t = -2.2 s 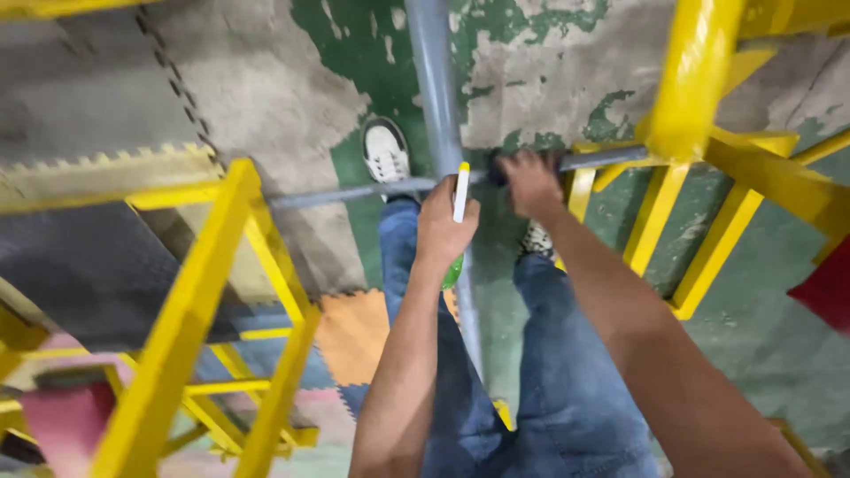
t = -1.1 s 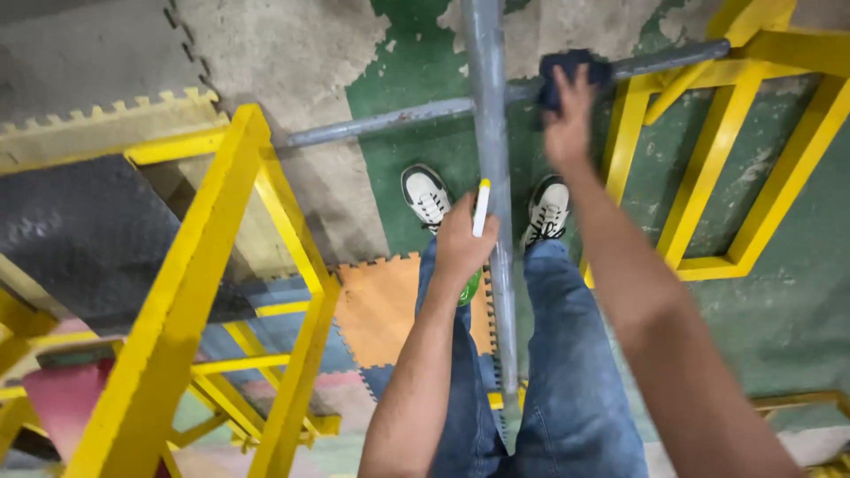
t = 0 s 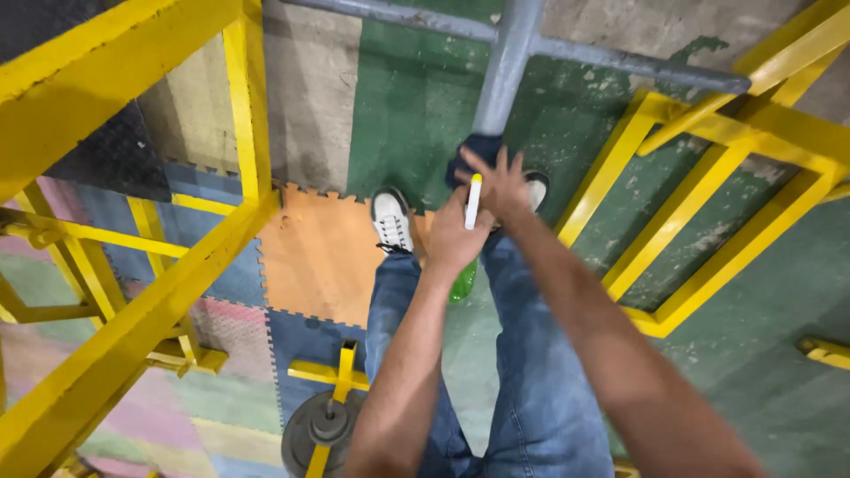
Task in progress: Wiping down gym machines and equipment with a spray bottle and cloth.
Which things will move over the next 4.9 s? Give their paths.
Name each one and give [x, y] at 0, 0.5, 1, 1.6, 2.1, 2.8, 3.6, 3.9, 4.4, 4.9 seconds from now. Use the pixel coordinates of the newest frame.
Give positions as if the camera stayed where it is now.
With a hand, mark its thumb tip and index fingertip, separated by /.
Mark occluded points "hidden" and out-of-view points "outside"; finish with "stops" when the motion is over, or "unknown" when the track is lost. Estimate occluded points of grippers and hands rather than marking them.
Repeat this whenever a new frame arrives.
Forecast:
green spray bottle with white nozzle: [469, 239] [420, 257] [392, 270] [437, 291] [603, 307] outside outside outside outside outside
dark navy cleaning cloth: [477, 159] [466, 197] [468, 159] [503, 229] [652, 243] [712, 204] [797, 53] outside outside outside
left hand: [489, 209]/[479, 191] [438, 235]/[435, 222] [411, 254]/[410, 237] [461, 272]/[462, 257] [639, 288]/[634, 279] outside outside outside outside outside
right hand: [471, 193]/[459, 167] [457, 231]/[442, 205] [461, 188]/[457, 155] [498, 241]/[510, 209] [656, 249]/[680, 234] [718, 216]/[714, 196] [789, 63]/[844, 17] outside [781, 2]/outside outside

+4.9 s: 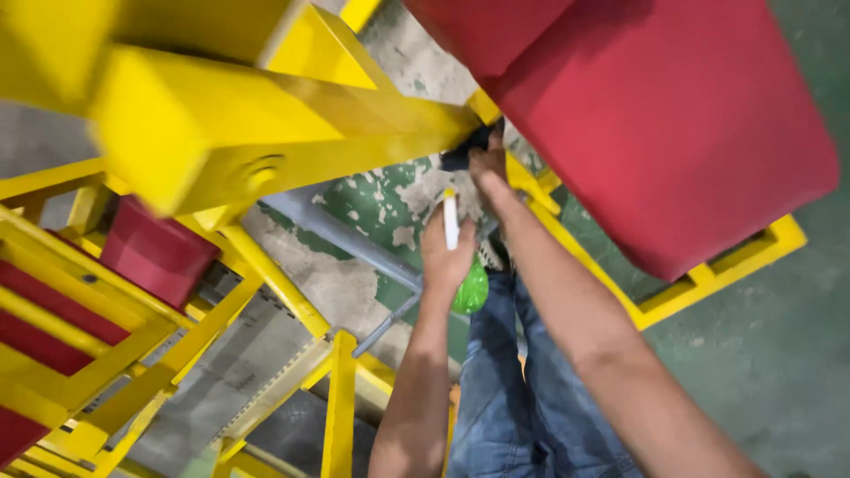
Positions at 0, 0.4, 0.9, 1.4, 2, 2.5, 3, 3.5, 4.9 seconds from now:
green spray bottle with white nozzle: [460, 255] [426, 300] [426, 360] [354, 408] outside outside outside [203, 462] outside
dark navy cleaning cloth: [470, 147] [430, 145] [382, 150] [406, 152] [46, 261] [134, 186] [102, 302] [225, 182] [357, 241]
left hand: [467, 221]/[457, 196] [422, 262]/[407, 237] [420, 319]/[406, 280] [346, 361]/[334, 333] outside outside outside [142, 424]/[161, 400] [183, 467]/[185, 438]
right hand: [485, 151]/[493, 118] [436, 188]/[449, 136] [402, 185]/[393, 101] [407, 151]/[413, 100] [136, 317]/[14, 275] [153, 285]/[145, 238] [165, 363]/[115, 326] [265, 201]/[203, 181] [349, 223]/[344, 214]

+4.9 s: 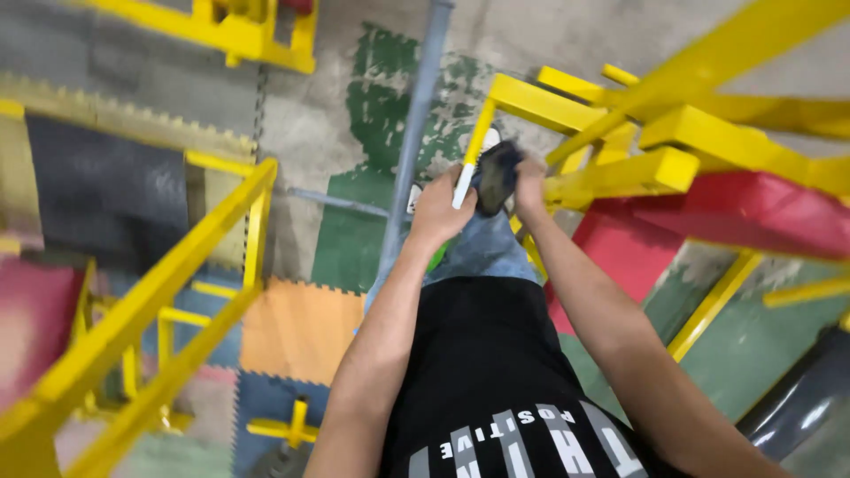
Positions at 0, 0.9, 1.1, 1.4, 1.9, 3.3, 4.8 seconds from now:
green spray bottle with white nozzle: [449, 220] [495, 205] [504, 208] [519, 213] [607, 150] [643, 162] [693, 109]
dark navy cleaning cloth: [497, 177] [566, 125] [557, 163] [560, 201] [730, 57] [699, 82] [727, 141]
left hand: [471, 191]/[465, 178] [533, 180]/[530, 170] [546, 187]/[547, 169] [566, 193]/[567, 176] [650, 117]/[654, 89] [690, 122]/[684, 105] [740, 117]/[751, 105]
right hand: [513, 170]/[507, 161] [580, 133]/[596, 130] [569, 168]/[577, 150] [571, 210]/[581, 186] [661, 93]/[663, 56] [633, 131]/[636, 125] [731, 123]/[743, 124]

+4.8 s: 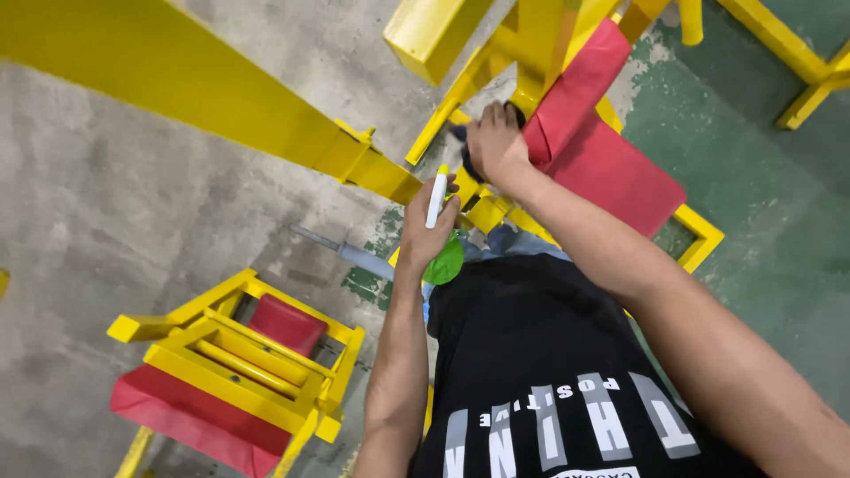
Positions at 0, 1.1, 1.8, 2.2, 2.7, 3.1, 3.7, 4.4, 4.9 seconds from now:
green spray bottle with white nozzle: [441, 231] [536, 206] [561, 210] [576, 197] [577, 201] [548, 196] [534, 193] [523, 193] [537, 187]
dark navy cleaning cloth: [489, 138] [599, 55] [605, 41] [593, 77] [573, 115] [575, 111] [559, 139] [533, 171] [562, 134]
left hand: [457, 199]/[453, 178] [560, 165]/[545, 150] [581, 170]/[566, 162] [599, 161]/[585, 147] [602, 166]/[588, 151] [573, 155]/[560, 152] [566, 146]/[551, 141] [551, 150]/[544, 147] [567, 150]/[561, 136]
right hand: [474, 137]/[479, 121] [583, 66]/[586, 42] [585, 53]/[588, 30] [586, 92]/[590, 59] [580, 108]/[594, 91] [586, 98]/[602, 80] [564, 133]/[582, 114] [546, 164]/[545, 154] [577, 122]/[574, 118]

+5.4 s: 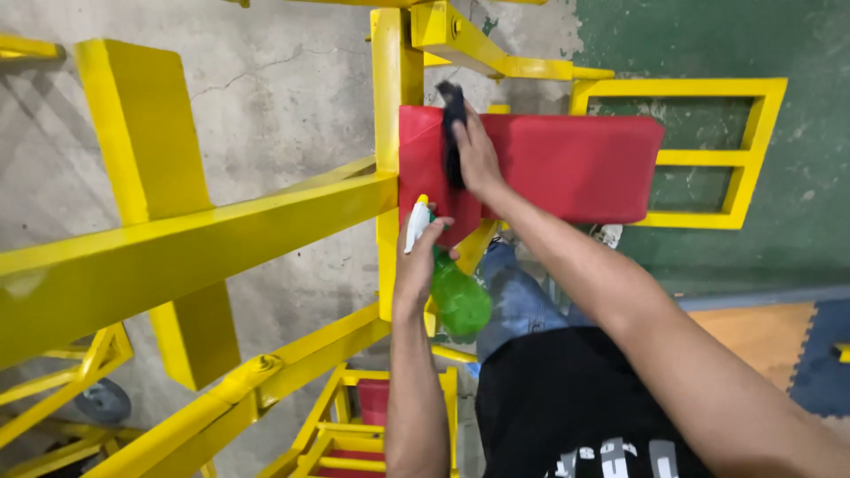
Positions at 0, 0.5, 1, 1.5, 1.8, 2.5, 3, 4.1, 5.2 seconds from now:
green spray bottle with white nozzle: [446, 270] [441, 263] [447, 271] [496, 289] [518, 282] [518, 281] [522, 277] [597, 240] [499, 232]
dark navy cleaning cloth: [453, 133] [462, 213] [480, 141] [475, 181] [507, 128] [508, 130] [529, 193] [638, 128] [521, 123]
left hand: [438, 221]/[437, 207] [442, 215]/[434, 207] [450, 224]/[433, 211] [499, 246]/[488, 238] [516, 242]/[509, 237] [516, 242]/[512, 242] [526, 240]/[520, 238] [621, 212]/[610, 210] [512, 199]/[507, 193]
right hand: [458, 125]/[462, 100] [466, 212]/[476, 184] [482, 124]/[481, 116] [485, 146]/[471, 156] [490, 134]/[480, 115] [482, 174]/[469, 152] [536, 229]/[504, 220] [619, 134]/[627, 108] [498, 107]/[512, 112]

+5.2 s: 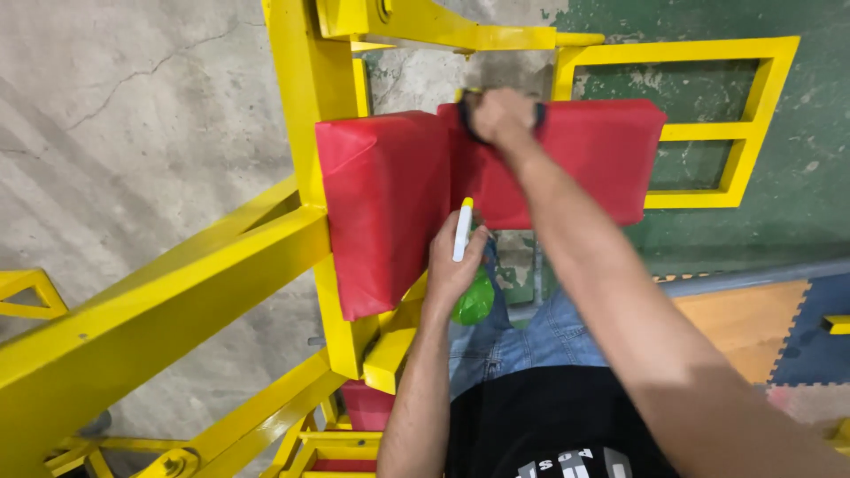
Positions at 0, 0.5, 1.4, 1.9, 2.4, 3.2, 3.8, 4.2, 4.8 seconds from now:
green spray bottle with white nozzle: [469, 267] [527, 272] [622, 272] [596, 293] [691, 298] outside outside outside outside
dark navy cleaning cloth: [494, 117] [616, 116] [633, 151] [617, 222] [757, 264] outside outside outside outside
left hand: [483, 227]/[478, 218] [547, 232]/[540, 224] [644, 228]/[632, 219] [647, 255]/[637, 236] [763, 273]/[747, 252] outside outside outside outside
right hand: [466, 100]/[483, 103] [605, 113]/[618, 93] [623, 156]/[663, 118] [622, 225]/[636, 193] [760, 263]/[790, 233] outside outside outside outside

